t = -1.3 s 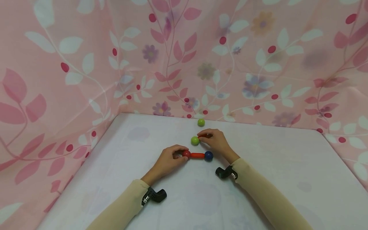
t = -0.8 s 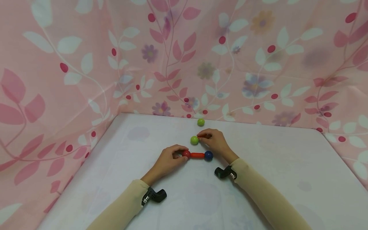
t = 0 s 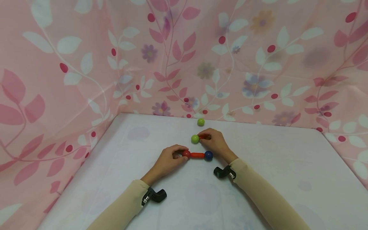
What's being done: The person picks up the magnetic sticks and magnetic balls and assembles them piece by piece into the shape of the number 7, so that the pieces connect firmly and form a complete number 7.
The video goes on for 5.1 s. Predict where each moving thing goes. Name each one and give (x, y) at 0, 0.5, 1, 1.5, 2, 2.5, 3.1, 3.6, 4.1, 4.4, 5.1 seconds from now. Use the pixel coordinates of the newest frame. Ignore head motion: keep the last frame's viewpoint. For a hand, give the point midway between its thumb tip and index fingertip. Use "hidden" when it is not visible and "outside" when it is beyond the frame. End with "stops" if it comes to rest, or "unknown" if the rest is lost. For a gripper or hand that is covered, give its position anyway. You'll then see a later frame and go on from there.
red magnetic stick: (204, 136) (204, 135) (204, 135) (206, 135) (207, 136) (208, 137) (206, 137) (208, 138) (207, 141) stops
right hand: (199, 139) (199, 138) (199, 137) (199, 138) (201, 139) (204, 138) (205, 138) (206, 139) (205, 142) stops

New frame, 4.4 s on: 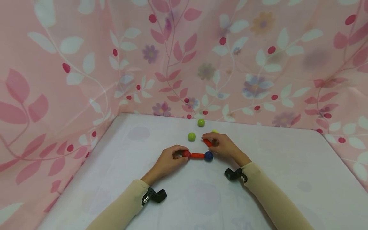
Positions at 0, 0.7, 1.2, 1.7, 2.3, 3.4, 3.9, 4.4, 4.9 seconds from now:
red magnetic stick with red and blue balls attached: (198, 156) (198, 156) (198, 156) (198, 156) (198, 156) (201, 148) stops
red magnetic stick: (208, 142) (208, 143) (209, 143) (211, 141) (213, 143) (214, 153) (212, 156) stops
left hand: (187, 155) (186, 155) (187, 155) (187, 155) (187, 155) (190, 147) stops
right hand: (205, 144) (206, 143) (208, 143) (210, 141) (211, 144) (214, 154) (211, 157) stops

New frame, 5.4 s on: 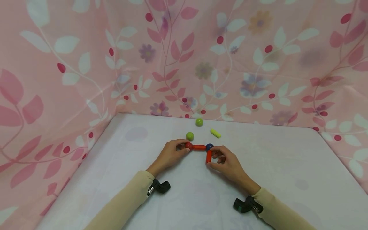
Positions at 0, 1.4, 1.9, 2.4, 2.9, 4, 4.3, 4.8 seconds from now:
left hand: (188, 147) (188, 147) (188, 147) (195, 147) stops
right hand: (209, 158) (209, 158) (211, 154) (211, 153) (211, 153) (212, 152) (213, 151) (212, 143)

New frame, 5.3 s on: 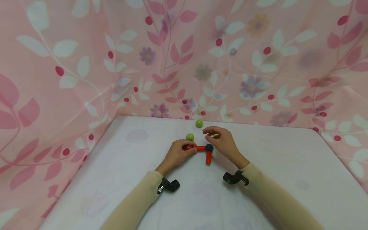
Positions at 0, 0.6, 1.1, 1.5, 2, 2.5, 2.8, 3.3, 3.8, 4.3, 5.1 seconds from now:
green magnetic ball: (190, 137) (190, 137) (190, 137) (190, 137) (190, 137) (193, 132) (195, 131) (201, 125) (203, 131) (205, 135) (208, 145)
right hand: (204, 134) (204, 124) (193, 127) (189, 134) (188, 136) (192, 131) (194, 129) (201, 125) (202, 130) (205, 134) (208, 144)

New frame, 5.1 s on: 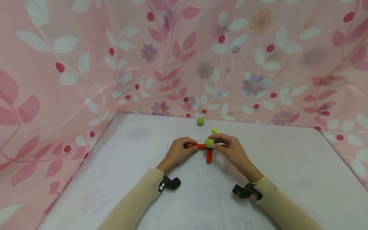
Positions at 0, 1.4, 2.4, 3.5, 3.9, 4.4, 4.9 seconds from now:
green magnetic ball: (210, 143) (213, 154) (210, 165) stops
right hand: (209, 142) (213, 154) (210, 165) (210, 168) (211, 167) (211, 165) (208, 167)

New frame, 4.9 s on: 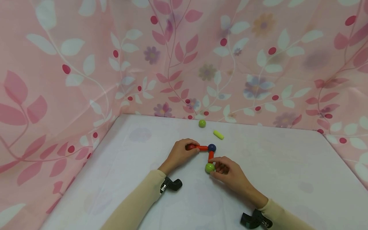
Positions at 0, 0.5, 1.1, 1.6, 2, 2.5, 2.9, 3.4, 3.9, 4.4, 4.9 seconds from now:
right hand: (210, 168) (210, 168) (221, 147) (222, 138) (220, 133) (218, 134) (216, 133) (217, 136) stops

